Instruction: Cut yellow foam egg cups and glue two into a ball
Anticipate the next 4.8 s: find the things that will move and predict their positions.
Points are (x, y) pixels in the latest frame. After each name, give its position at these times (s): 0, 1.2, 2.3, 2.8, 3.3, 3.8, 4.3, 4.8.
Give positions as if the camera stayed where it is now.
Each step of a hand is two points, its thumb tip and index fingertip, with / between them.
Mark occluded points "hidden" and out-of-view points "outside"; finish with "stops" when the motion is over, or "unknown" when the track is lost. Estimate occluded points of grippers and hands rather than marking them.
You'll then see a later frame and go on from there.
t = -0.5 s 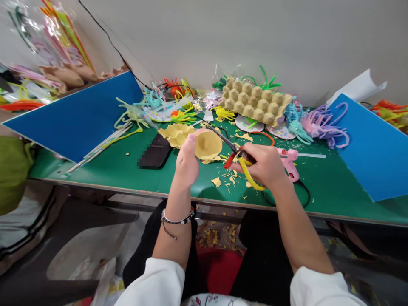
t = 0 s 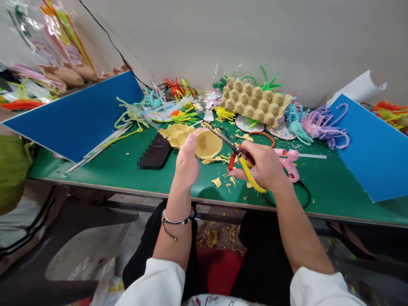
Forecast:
yellow egg cup: (208, 144) (207, 144) (210, 137) (212, 137) (213, 136) (214, 138) (214, 139) (214, 132)
red and yellow handled scissors: (239, 154) (243, 150) (242, 149) (239, 148) (239, 149) (241, 148) (240, 148) (245, 144)
left hand: (187, 131)/(208, 133) (189, 130)/(210, 136) (186, 126)/(209, 130) (189, 130)/(211, 129) (192, 131)/(214, 131) (193, 130)/(214, 131) (195, 132)/(216, 133) (199, 130)/(215, 127)
right hand: (222, 170)/(246, 160) (225, 160)/(245, 159) (225, 163)/(245, 156) (222, 160)/(244, 158) (224, 154)/(243, 161) (226, 160)/(247, 155) (227, 158)/(248, 159) (228, 154)/(250, 153)

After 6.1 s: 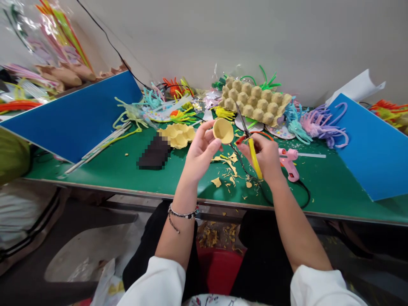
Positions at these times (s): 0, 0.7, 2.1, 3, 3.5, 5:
yellow egg cup: (223, 131) (232, 143) (217, 135) (214, 133) (210, 129) (226, 144)
yellow egg cup: (206, 158) (206, 158) (206, 158) (206, 158) (206, 158) (229, 135)
red and yellow handled scissors: (248, 138) (249, 139) (238, 147) (236, 146) (243, 141) (237, 167)
left hand: (220, 139)/(219, 124) (225, 141)/(237, 135) (209, 132)/(222, 124) (203, 128)/(220, 125) (203, 129)/(208, 121) (233, 152)/(233, 136)
right hand: (232, 144)/(251, 152) (233, 141)/(243, 150) (223, 153)/(239, 156) (220, 151)/(239, 155) (231, 146)/(244, 152) (229, 151)/(234, 139)

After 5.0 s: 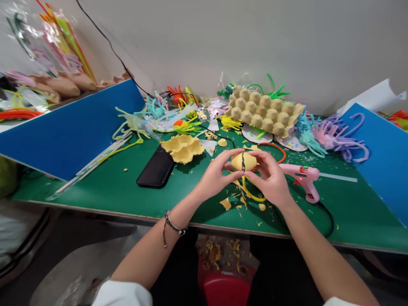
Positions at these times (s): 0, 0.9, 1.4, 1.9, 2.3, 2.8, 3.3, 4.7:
yellow egg cup: (238, 162) (242, 165) (242, 166) (242, 167) (243, 167) (245, 168) (245, 168) (245, 177)
yellow egg cup: (250, 162) (253, 166) (255, 167) (256, 169) (257, 168) (257, 169) (257, 169) (260, 178)
left hand: (246, 172)/(245, 152) (248, 177)/(249, 157) (250, 181)/(248, 158) (253, 183)/(249, 159) (252, 183)/(251, 157) (250, 182)/(255, 158) (247, 180)/(254, 158) (250, 192)/(254, 171)
right hand: (243, 171)/(247, 156) (246, 177)/(253, 161) (249, 175)/(250, 159) (250, 176)/(251, 160) (249, 177)/(252, 161) (250, 178)/(253, 164) (248, 178)/(251, 165) (248, 188)/(254, 168)

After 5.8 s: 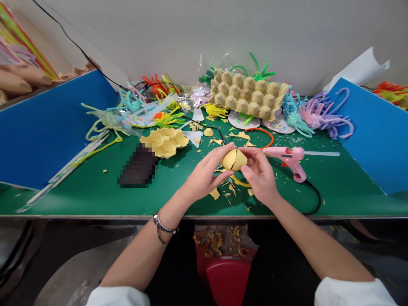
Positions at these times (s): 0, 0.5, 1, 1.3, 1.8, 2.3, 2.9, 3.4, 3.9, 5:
yellow egg cup: (229, 159) (226, 161) (227, 164) (227, 165) (213, 159) (212, 162) (208, 170) (210, 177) (212, 180) (212, 177)
yellow egg cup: (240, 160) (235, 167) (233, 171) (231, 175) (216, 170) (213, 177) (204, 181) (209, 191) (211, 194) (210, 189)
red and yellow handled scissors: (240, 179) (240, 179) (240, 179) (240, 179) (240, 179) (232, 158) (250, 157) (237, 179) (237, 181) (235, 185)
left hand: (235, 175)/(238, 144) (237, 180)/(234, 143) (237, 185)/(239, 156) (240, 191)/(240, 161) (225, 183)/(225, 155) (222, 182)/(220, 159) (215, 184)/(215, 168) (219, 200)/(222, 176) (220, 201)/(223, 177) (220, 195)/(221, 179)
right hand: (240, 164)/(239, 152) (231, 172)/(236, 156) (226, 180)/(237, 162) (221, 185)/(237, 168) (240, 166)/(239, 161) (241, 171)/(242, 163) (246, 166)/(255, 166) (234, 184)/(244, 175) (235, 186)/(248, 178) (237, 187)/(250, 185)

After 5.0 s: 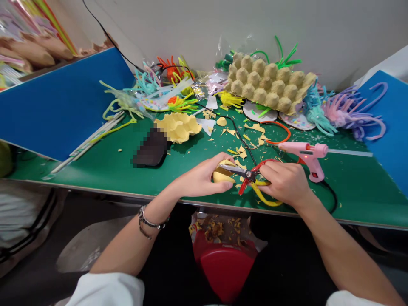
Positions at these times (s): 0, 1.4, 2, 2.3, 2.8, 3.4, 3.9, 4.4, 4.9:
yellow egg cup: (226, 166) (237, 159) (240, 161) (241, 162) (244, 160) (243, 162) (242, 164) (243, 168) (245, 171)
yellow egg cup: (222, 178) (249, 163) (253, 164) (255, 165) (258, 164) (258, 165) (257, 164) (252, 158) (253, 160)
red and yellow handled scissors: (249, 176) (249, 145) stops
left hand: (233, 185)/(235, 169) (238, 161)/(244, 151) (246, 172)/(247, 154) (246, 174)/(249, 155) (248, 172)/(251, 152) (248, 179)/(247, 154) (247, 180)/(243, 157) (248, 175)/(247, 166) (249, 184)/(254, 162)
right hand: (250, 178)/(263, 178) (246, 171)/(248, 155) (249, 172)/(251, 157) (251, 172)/(253, 157) (251, 172)/(259, 157) (250, 175)/(257, 159) (250, 176)/(254, 160) (240, 176)/(247, 151) (238, 182)/(243, 149)

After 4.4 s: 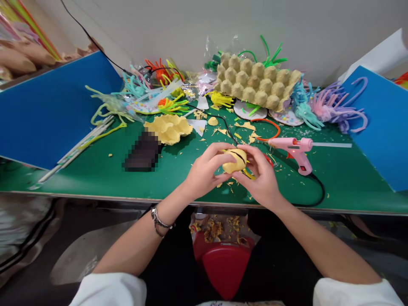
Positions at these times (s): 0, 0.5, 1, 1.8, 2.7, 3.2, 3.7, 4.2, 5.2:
yellow egg cup: (232, 165) (233, 168) (233, 171) (236, 171) (232, 158) (226, 154) (220, 147) (218, 139) (225, 144)
yellow egg cup: (240, 156) (241, 157) (235, 160) (240, 161) (244, 153) (255, 156) (230, 181) stops
pink hot glue gun: (297, 148) (297, 148) (297, 148) (297, 148) (297, 148) (297, 148) (297, 148) (292, 145) (298, 128)
left hand: (237, 172)/(236, 163) (238, 181)/(241, 159) (236, 188)/(243, 145) (246, 190)/(241, 151) (247, 170)/(238, 146) (244, 168)/(234, 142) (225, 149)/(228, 140) (226, 147)/(224, 126) (230, 151)/(233, 133)
right hand: (230, 173)/(235, 149) (228, 180)/(231, 147) (233, 183)/(231, 147) (240, 183)/(235, 151) (250, 165)/(253, 145) (249, 163)/(248, 150) (242, 172)/(247, 170) (290, 155)/(294, 152) (269, 149)/(286, 152)

